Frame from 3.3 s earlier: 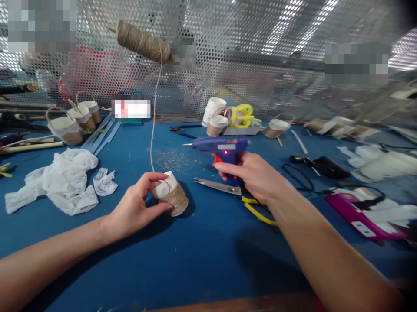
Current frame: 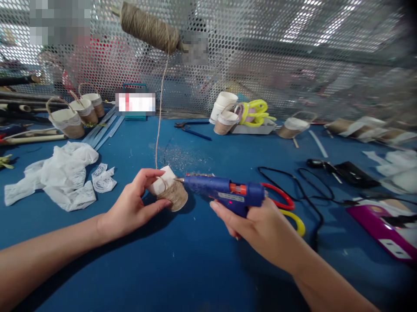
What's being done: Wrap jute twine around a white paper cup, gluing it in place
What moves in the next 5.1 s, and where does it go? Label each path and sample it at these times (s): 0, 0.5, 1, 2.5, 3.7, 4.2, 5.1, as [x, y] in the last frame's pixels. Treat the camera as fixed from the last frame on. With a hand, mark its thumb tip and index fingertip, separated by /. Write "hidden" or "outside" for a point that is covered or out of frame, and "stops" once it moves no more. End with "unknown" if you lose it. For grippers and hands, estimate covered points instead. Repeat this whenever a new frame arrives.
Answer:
right hand: [212, 206]/[232, 227] [213, 204]/[238, 229] [213, 201]/[236, 226] [210, 211]/[224, 229] [211, 206]/[232, 229] [210, 203]/[233, 228] [211, 212]/[226, 233]

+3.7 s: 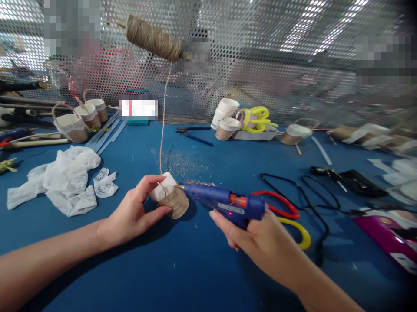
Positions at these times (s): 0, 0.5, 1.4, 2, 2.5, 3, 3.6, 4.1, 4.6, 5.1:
twine-wrapped white paper cup: [171, 196] [171, 196] [171, 195] [170, 196] [171, 198] [173, 201] [174, 211] [179, 219] [178, 215] [181, 220]
blue hot glue gun: [226, 204] [223, 200] [227, 206] [221, 194] [228, 155] [216, 165] stops
jute twine strand: [163, 122] [163, 122] [163, 122] [163, 122] [163, 122] [163, 122] [194, 124] [194, 128] [191, 127] [189, 129]
left hand: [168, 207]/[166, 182] [167, 208]/[166, 183] [168, 207]/[167, 183] [167, 207]/[166, 183] [168, 208]/[168, 185] [168, 216]/[174, 195] [175, 218]/[172, 185] [176, 232]/[176, 192] [173, 229]/[172, 187] [172, 234]/[174, 192]
right hand: [213, 215]/[234, 240] [212, 211]/[235, 238] [213, 221]/[228, 244] [209, 205]/[223, 224] [221, 161]/[227, 171] [178, 161]/[182, 174] [203, 165]/[198, 167] [204, 170]/[202, 175] [205, 169]/[201, 175] [197, 175]/[197, 183]

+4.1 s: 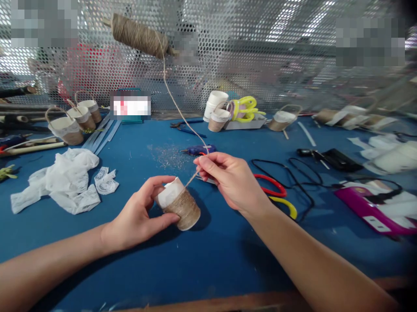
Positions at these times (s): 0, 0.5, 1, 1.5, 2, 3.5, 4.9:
twine-wrapped white paper cup: [179, 205] [178, 200] [180, 204] [180, 205] [181, 205] [170, 192] [188, 225]
jute twine strand: [186, 121] [183, 120] [181, 122] [178, 120] [177, 121] [159, 126] [158, 135]
left hand: [177, 216]/[174, 181] [175, 214]/[170, 176] [174, 218]/[172, 180] [172, 221]/[173, 182] [173, 221]/[173, 183] [168, 182]/[164, 171] [169, 207]/[180, 198]
right hand: [198, 158]/[196, 163] [198, 157]/[196, 164] [192, 164]/[192, 172] [186, 171]/[187, 177] [181, 170]/[182, 184] [171, 177]/[170, 165] [166, 189]/[162, 195]

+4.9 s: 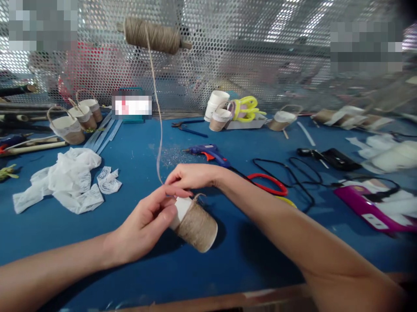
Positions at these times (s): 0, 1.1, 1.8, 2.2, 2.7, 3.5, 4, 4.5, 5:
twine-wrapped white paper cup: [194, 224] [183, 204] [184, 204] [184, 206] [184, 207] [183, 206] [182, 206] [182, 203] [185, 206]
jute twine strand: [161, 134] [153, 137] [154, 138] [153, 139] [153, 139] [154, 138] [155, 137] [154, 137] [155, 133]
left hand: [175, 206]/[186, 197] [174, 197]/[178, 184] [174, 197]/[178, 185] [176, 198]/[179, 186] [177, 197]/[180, 186] [176, 192]/[178, 180] [178, 195]/[178, 183] [177, 203]/[176, 173] [181, 210]/[180, 191]
right hand: [169, 189]/[166, 195] [174, 189]/[172, 186] [181, 187]/[183, 189] [180, 186]/[182, 189] [179, 187]/[181, 190] [179, 182]/[179, 187] [176, 190]/[183, 193] [175, 188]/[177, 188] [179, 174]/[184, 173]

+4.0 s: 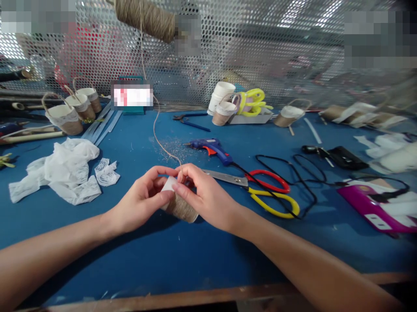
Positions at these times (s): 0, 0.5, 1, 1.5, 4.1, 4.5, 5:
twine-wrapped white paper cup: [180, 200] [181, 197] [184, 201] [178, 185] stops
blue hot glue gun: [212, 148] [212, 148] [212, 148] [211, 145] [228, 187] [229, 193] [231, 180]
left hand: [176, 189]/[178, 176] [175, 197]/[175, 167] [180, 204]/[179, 185] [172, 187]/[172, 173] [171, 189]/[175, 170] stops
right hand: [175, 184]/[182, 188] [174, 181]/[176, 182] [179, 168]/[184, 167] [218, 155]/[219, 151] [217, 195]/[214, 195] [218, 198]/[215, 196] [220, 191]/[218, 194]

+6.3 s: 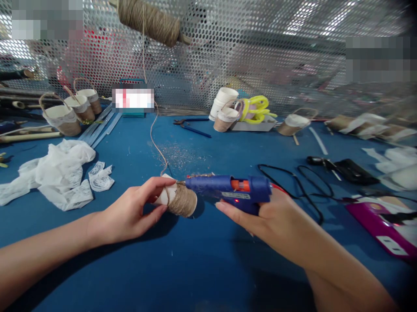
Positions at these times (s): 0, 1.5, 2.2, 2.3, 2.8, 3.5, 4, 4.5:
blue hot glue gun: [231, 191] [233, 195] [234, 199] [234, 201] [234, 202] [230, 211] [228, 212] [233, 197]
right hand: [219, 200]/[234, 215] [218, 208]/[220, 210] [218, 207]/[225, 214] [219, 209]/[224, 212] [218, 210]/[213, 205] [217, 213]/[215, 220] [217, 215]/[217, 224] [219, 207]/[223, 212]

